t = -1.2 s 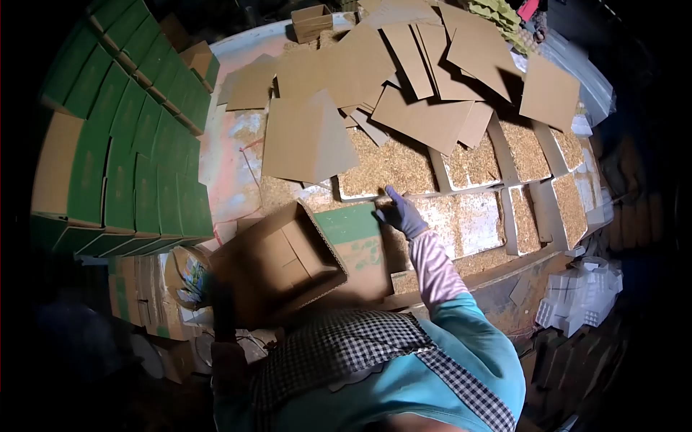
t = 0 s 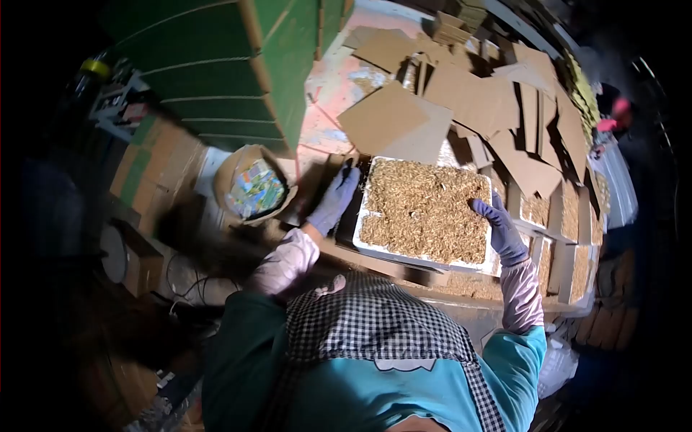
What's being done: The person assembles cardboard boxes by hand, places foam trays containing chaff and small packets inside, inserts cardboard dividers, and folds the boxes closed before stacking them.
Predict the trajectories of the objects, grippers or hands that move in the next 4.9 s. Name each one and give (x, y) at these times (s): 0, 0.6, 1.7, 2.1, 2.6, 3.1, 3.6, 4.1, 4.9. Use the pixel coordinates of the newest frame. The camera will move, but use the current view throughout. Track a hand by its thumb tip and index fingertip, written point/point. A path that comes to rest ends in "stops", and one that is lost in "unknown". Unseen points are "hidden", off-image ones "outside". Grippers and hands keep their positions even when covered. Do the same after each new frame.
green and brown cardboard box: (378, 229) (381, 216) (397, 211) (397, 211) (384, 203) outside outside outside outside
white foam tray of chaff: (424, 212) (389, 210) hidden hidden hidden hidden hidden hidden hidden
brown cardboard divider sheet: (382, 119) (382, 119) (398, 195) (387, 213) (387, 213) hidden hidden hidden hidden
left hand: (351, 174)/(358, 170) (257, 170)/(253, 173) (361, 190)/(363, 173) (368, 211)/(372, 186) (362, 210)/(356, 188) (131, 23)/(130, 15) (159, 47)/(137, 40) (326, 255)/(323, 223) (349, 220)/(340, 194)
right hand: (482, 206)/(482, 186) (427, 216)/(439, 208) (427, 251)/(421, 243) (452, 230)/(453, 208) (421, 218)/(434, 201) outside outside (419, 279)/(455, 259) (491, 265)/(507, 243)

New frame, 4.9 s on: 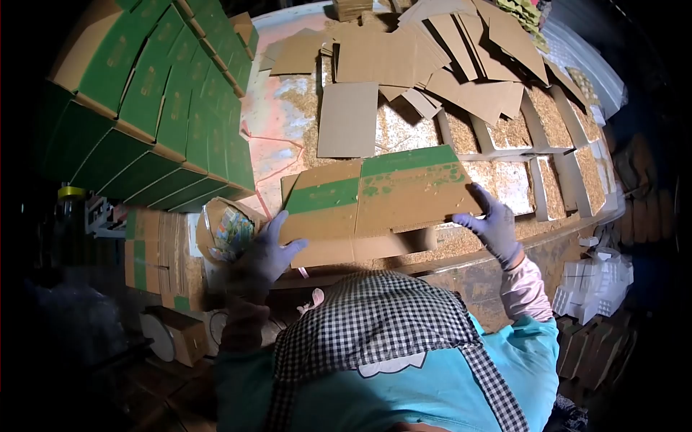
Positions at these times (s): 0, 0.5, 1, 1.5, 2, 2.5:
green and brown cardboard box: (376, 205) (371, 190) (377, 198) (369, 173) (366, 195) (355, 199)
white foam tray of chaff: (510, 133) (510, 133) (510, 133) (510, 133) (510, 133) (509, 170)
left hand: (295, 232)/(281, 212) (349, 186)/(339, 150) (353, 212)/(358, 187) (304, 181)/(301, 155) (311, 195)/(291, 181) (299, 201)/(285, 182)
right hand: (455, 219)/(473, 186) (421, 146)/(438, 128) (461, 214)/(478, 185) (404, 195)/(405, 173) (509, 131)/(510, 132) (524, 195)/(522, 195)

